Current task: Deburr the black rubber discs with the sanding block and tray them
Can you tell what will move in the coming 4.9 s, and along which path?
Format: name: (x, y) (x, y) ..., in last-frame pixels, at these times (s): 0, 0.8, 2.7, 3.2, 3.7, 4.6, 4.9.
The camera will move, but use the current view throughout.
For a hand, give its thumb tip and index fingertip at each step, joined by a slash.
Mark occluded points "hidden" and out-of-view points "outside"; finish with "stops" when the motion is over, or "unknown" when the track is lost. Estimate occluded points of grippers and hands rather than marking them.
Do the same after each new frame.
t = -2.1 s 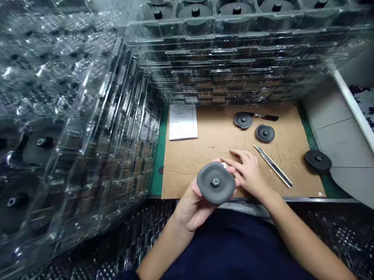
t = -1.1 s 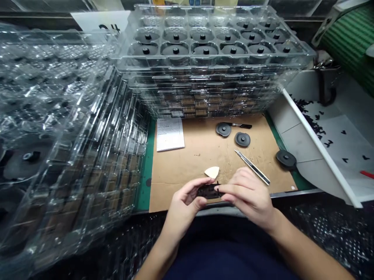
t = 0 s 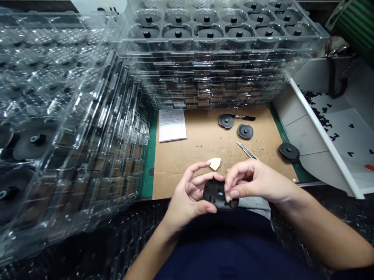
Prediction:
black rubber disc: (221, 194) (226, 203) outside (53, 104) (56, 100) stops
black rubber disc: hidden hidden (249, 184) (244, 195) (238, 187) (183, 156) (186, 155)
cream wedge-shaped sanding block: (214, 163) (214, 163) (214, 163) (214, 163) (214, 163) (208, 164) (200, 150)
left hand: (216, 213)/(208, 165) (218, 220)/(215, 170) unknown
right hand: (232, 199)/(227, 191) (238, 213)/(233, 201) (251, 192)/(230, 183) (242, 207)/(226, 191) (230, 195)/(219, 172) (207, 164)/(204, 159) (201, 148)/(198, 147)

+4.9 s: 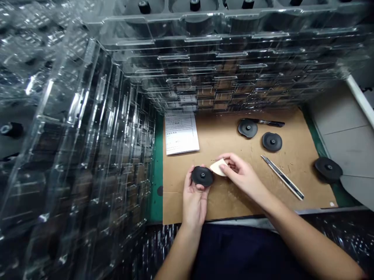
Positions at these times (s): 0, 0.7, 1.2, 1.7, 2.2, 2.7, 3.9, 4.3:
black rubber disc: (202, 176) (201, 175) (200, 176) (202, 177) (205, 177) (228, 213) (264, 264) (227, 209)
cream wedge-shaped sanding block: (219, 167) (212, 190) (203, 172) (207, 177) (241, 185) (217, 193) (240, 200) (241, 191)
left hand: (201, 182)/(194, 168) (203, 182)/(195, 168) (203, 182)/(194, 168) (203, 182)/(194, 167) (204, 182)/(199, 165) (231, 219)/(227, 190) outside/(252, 221) (221, 220)/(219, 189)
right hand: (221, 169)/(216, 165) (213, 180)/(207, 178) (206, 175)/(199, 175) (210, 174)/(203, 172) (242, 182)/(235, 178) (237, 216)/(223, 216) (279, 238)/(261, 232) (244, 203)/(238, 191)

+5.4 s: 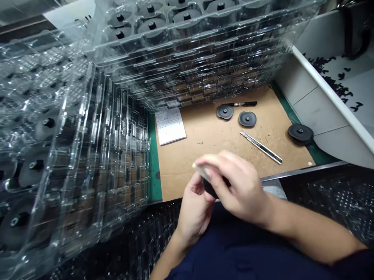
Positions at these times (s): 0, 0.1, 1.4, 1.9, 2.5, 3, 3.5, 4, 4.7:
black rubber disc: (213, 185) (206, 187) (189, 168) (199, 164) (204, 162) (203, 160) (207, 163) (198, 169) (205, 181)
cream wedge-shaped sanding block: (201, 170) (193, 167) (228, 158) (231, 156) (231, 156) (221, 162) (212, 149) (231, 175) (203, 162)
left hand: (213, 188)/(204, 164) (213, 190)/(204, 165) (180, 175)/(182, 158) (187, 167)/(193, 153) (193, 164)/(200, 153) (195, 161)/(201, 152) (198, 165)/(203, 153) (194, 177)/(196, 156) (200, 194)/(193, 162)
right hand: (215, 188)/(201, 179) (214, 189)/(199, 179) (226, 159)/(216, 155) unknown

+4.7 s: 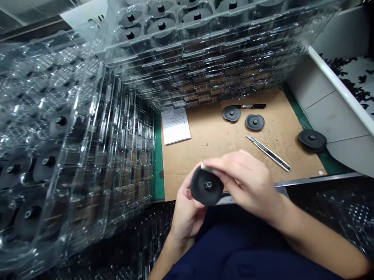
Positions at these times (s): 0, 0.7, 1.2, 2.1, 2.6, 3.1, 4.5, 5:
black rubber disc: (207, 186) (209, 191) (209, 191) (203, 190) (209, 196) (201, 190) hidden (203, 188)
cream wedge-shaped sanding block: (206, 167) (211, 182) (224, 197) hidden hidden hidden (189, 189) (226, 155)
left hand: (202, 200)/(197, 166) (208, 202)/(203, 167) (211, 212)/(206, 169) (187, 197)/(207, 171) (201, 195)/(215, 176) (198, 188)/(209, 175) unknown
right hand: (220, 179)/(206, 170) (229, 200)/(216, 181) (228, 200)/(212, 192) (226, 187)/(221, 188) (214, 186)/(197, 188) (206, 181)/(191, 180) (204, 194)/(188, 192) (225, 155)/(218, 154)

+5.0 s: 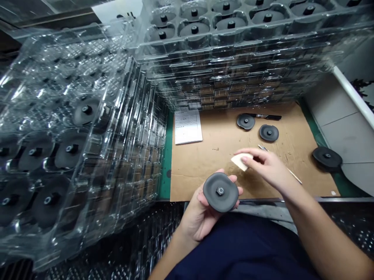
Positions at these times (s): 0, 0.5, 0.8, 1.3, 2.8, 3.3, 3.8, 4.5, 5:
black rubber disc: (220, 192) (222, 186) (205, 185) (209, 181) (220, 195) (225, 199) (223, 196) (210, 186) (221, 194)
cream wedge-shaped sanding block: (241, 161) (254, 171) (247, 209) (246, 176) hidden (229, 185) (225, 169) (240, 171) (212, 183)
left hand: (206, 194)/(222, 174) (213, 193)/(221, 170) (203, 193)/(203, 168) (195, 185)/(208, 166) (212, 212)/(217, 173) (220, 207)/(225, 187) (210, 205)/(222, 183) (200, 192)/(209, 169) (223, 194)/(216, 170)
right hand: (240, 161)/(232, 158) (249, 178)/(240, 165) (233, 204)/(221, 200) (241, 184)/(238, 172) (240, 177)/(236, 176) (229, 188)/(216, 188) (233, 174)/(224, 170) (244, 167)/(238, 163) (224, 196)/(209, 188)

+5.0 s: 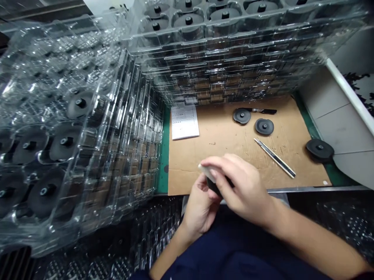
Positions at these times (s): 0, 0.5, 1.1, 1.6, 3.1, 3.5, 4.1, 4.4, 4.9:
black rubber disc: (216, 185) (216, 182) (219, 189) (218, 179) (192, 164) (194, 154) outside outside outside
black rubber disc: hidden hidden hidden hidden hidden (364, 83) (229, 144) (228, 146) (260, 142)
cream wedge-shaped sanding block: (207, 172) (205, 196) (219, 164) (217, 162) (217, 162) (217, 162) (217, 162) hidden hidden
left hand: (218, 185)/(212, 164) (224, 192)/(225, 171) (202, 190)/(221, 168) (220, 192)/(209, 162) (188, 168)/(190, 171) (189, 155)/(190, 165) outside outside (257, 157)/(276, 148)
right hand: (219, 186)/(204, 178) (226, 192)/(205, 190) (227, 162)/(221, 157) (239, 179)/(230, 178) outside (328, 95)/(350, 63) (228, 152)/(227, 136) (227, 153)/(227, 137) (259, 151)/(247, 141)

